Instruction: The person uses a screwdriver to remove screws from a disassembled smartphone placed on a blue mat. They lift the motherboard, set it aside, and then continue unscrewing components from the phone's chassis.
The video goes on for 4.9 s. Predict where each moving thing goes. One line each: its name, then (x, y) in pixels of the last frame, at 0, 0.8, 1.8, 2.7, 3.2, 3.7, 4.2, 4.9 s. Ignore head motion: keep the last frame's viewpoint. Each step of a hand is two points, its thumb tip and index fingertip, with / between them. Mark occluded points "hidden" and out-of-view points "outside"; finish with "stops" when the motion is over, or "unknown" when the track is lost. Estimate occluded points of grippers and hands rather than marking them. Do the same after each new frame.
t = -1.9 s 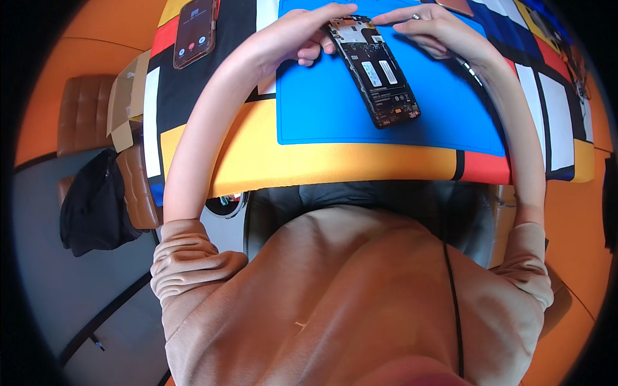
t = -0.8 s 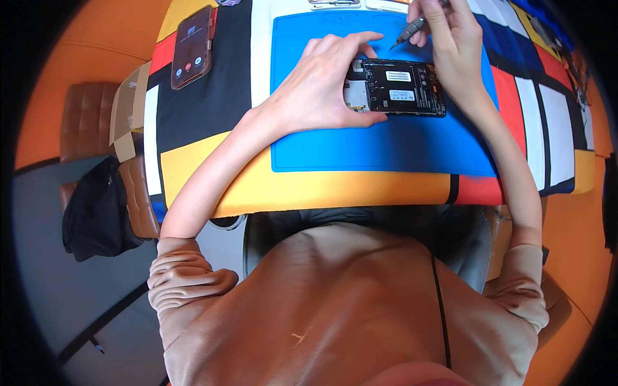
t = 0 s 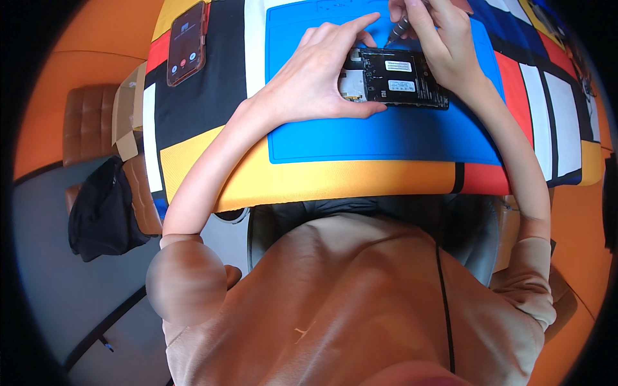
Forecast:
gray precision screwdriver: (400, 27) (400, 20) (399, 18) outside outside (448, 5) (439, 31) (436, 31)
left hand: (376, 106)/(380, 20) (378, 106)/(381, 19) (372, 43)/(369, 40) (384, 4)/outside outside (401, 97)/(401, 45) (399, 76)/(405, 50) (391, 57)/(402, 52)
right hand: (400, 1)/outside (396, 15)/(405, 2) (393, 3)/outside outside outside outside (446, 15)/outside (428, 22)/(439, 19)

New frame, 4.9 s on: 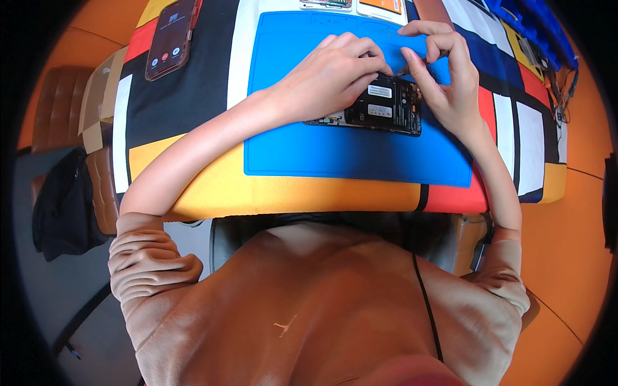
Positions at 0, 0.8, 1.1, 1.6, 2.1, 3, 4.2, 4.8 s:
gray precision screwdriver: (423, 61) (424, 59) (425, 61) (426, 59) (425, 58) (430, 55) (427, 67) (438, 50)
left hand: (373, 78)/(384, 74) (341, 72)/(381, 72) (343, 70)/(381, 72) (357, 71)/(381, 73) (354, 70)/(383, 67) (362, 69)/(384, 64) (370, 66)/(379, 56) (367, 70)/(382, 55)
right hand: (417, 51)/(429, 50) (419, 58)/(437, 55) (425, 59)/(436, 54) (417, 54)/(435, 46) (419, 57)/(440, 50) (435, 54)/(452, 44) (386, 62)/(385, 58) (406, 31)/(400, 27)

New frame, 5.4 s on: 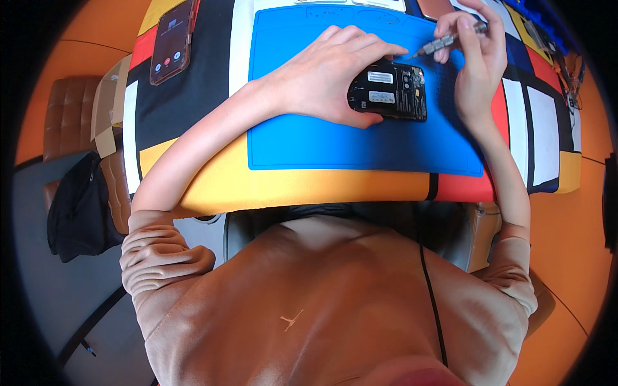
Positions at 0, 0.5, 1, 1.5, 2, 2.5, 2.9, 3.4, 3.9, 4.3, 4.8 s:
opened black smartphone chassis: (371, 90) (370, 70) (371, 70) (371, 70) (372, 69) (372, 70) (372, 70) (372, 69) (372, 70) (371, 72) (362, 71)
gray precision screwdriver: (443, 41) (415, 74) (416, 79) (416, 76) (409, 78) (409, 82) (416, 78) (420, 75) (418, 73) (434, 60) (423, 40)
left hand: (366, 106)/(406, 54) (363, 81)/(384, 36) (369, 78)/(384, 51) (371, 76)/(381, 54) (371, 74)/(383, 51) (372, 74)/(382, 52) (371, 75)/(382, 51) (371, 73)/(381, 52) (371, 73)/(381, 50) (367, 97)/(375, 83) (365, 94)/(370, 87)
right hand: (466, 22)/(460, 6) (428, 58)/(419, 35) (430, 67)/(420, 48) (395, 70)/(413, 61) (409, 71)/(432, 68) (409, 67)/(433, 68) (410, 69)/(435, 70) (414, 71)/(435, 65) (418, 72)/(433, 64) (439, 54)/(458, 46) (434, 30)/(450, 24)

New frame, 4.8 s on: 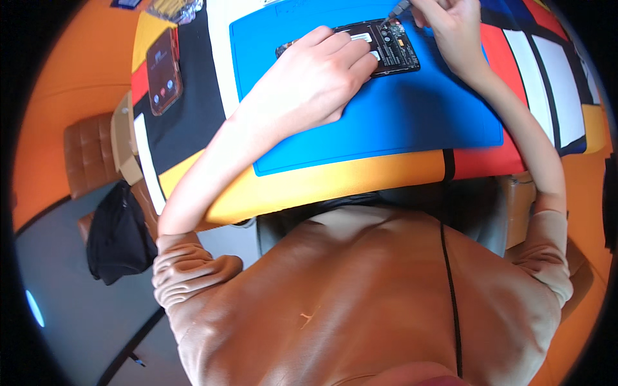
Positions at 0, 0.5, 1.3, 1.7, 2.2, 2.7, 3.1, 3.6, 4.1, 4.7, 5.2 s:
opened black smartphone chassis: (351, 54) (345, 54) (347, 54) (350, 53) (347, 55) (344, 55) (344, 54) (346, 51) (351, 49) (345, 45) (338, 54)
gray precision screwdriver: (402, 7) (402, 0) (416, 46) (409, 48) (404, 52) (396, 45) (399, 38) (402, 37) outside outside outside
left hand: (358, 78)/(361, 70) outside (367, 83)/(373, 61) (368, 83)/(375, 60) (369, 81)/(374, 59) (370, 81)/(373, 57) (368, 81)/(375, 64) (379, 76)/(372, 65) (373, 71)/(370, 61) (364, 68)/(369, 56) (352, 10)/(340, 6)
right hand: outside outside (412, 28)/(404, 25) (408, 33)/(399, 28) (382, 47)/(375, 36) (382, 37)/(390, 19) (390, 42)/(395, 23) (384, 20)/(390, 2) outside outside outside

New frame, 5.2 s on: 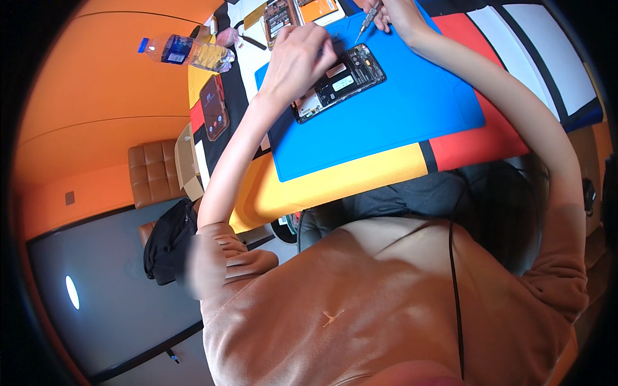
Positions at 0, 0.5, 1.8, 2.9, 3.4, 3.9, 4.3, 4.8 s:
opened black smartphone chassis: (338, 83) (338, 83) (340, 81) (352, 79) (344, 80) (344, 72) (355, 81) (356, 130)
gray precision screwdriver: (370, 17) (373, 19) (415, 27) (367, 30) hidden hidden hidden (347, 87)
phone motherboard: hidden outside outside outside outside outside (286, 18) (302, 110)
left hand: (333, 47)/(324, 45) (314, 43)/(311, 26) (322, 118)/(288, 41) (305, 76)/(312, 65) (302, 66)/(314, 55) (266, 57)/(304, 47) (294, 62)/(316, 57) (308, 77)/(330, 71)
right hand: outside outside/(371, 2) outside/(383, 1) (350, 38)/(358, 46) outside outside outside (333, 89)/(297, 97)

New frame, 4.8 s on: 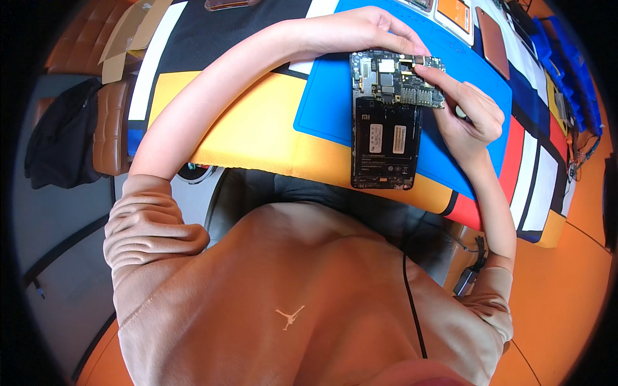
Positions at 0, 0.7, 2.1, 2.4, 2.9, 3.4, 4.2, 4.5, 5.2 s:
opened black smartphone chassis: (385, 124) (386, 126) (397, 111) (401, 110) (403, 113) (400, 111) (398, 114) stops
gray precision screwdriver: (462, 113) (442, 112) (471, 111) (471, 109) (470, 108) (470, 111) (469, 112) (470, 112) (474, 122)
phone motherboard: (402, 79) (386, 80) (404, 67) (408, 65) (411, 71) (408, 64) (406, 67) (404, 65) (403, 82)
left hand: (417, 54)/(425, 65) (415, 68)/(429, 70) (402, 63)/(409, 50) (403, 60)/(409, 50) (407, 95)/(416, 57) (410, 87)/(414, 49) (414, 74)/(406, 47) (406, 72)/(408, 46) (412, 58)/(409, 49)
right hand: (429, 88)/(415, 67) (427, 86)/(399, 69) (436, 73)/(440, 87) (439, 67)/(437, 83) (443, 63)/(437, 82) (437, 64)/(435, 81) (430, 74)/(439, 90) (432, 74)/(437, 86) (426, 76)/(430, 80)

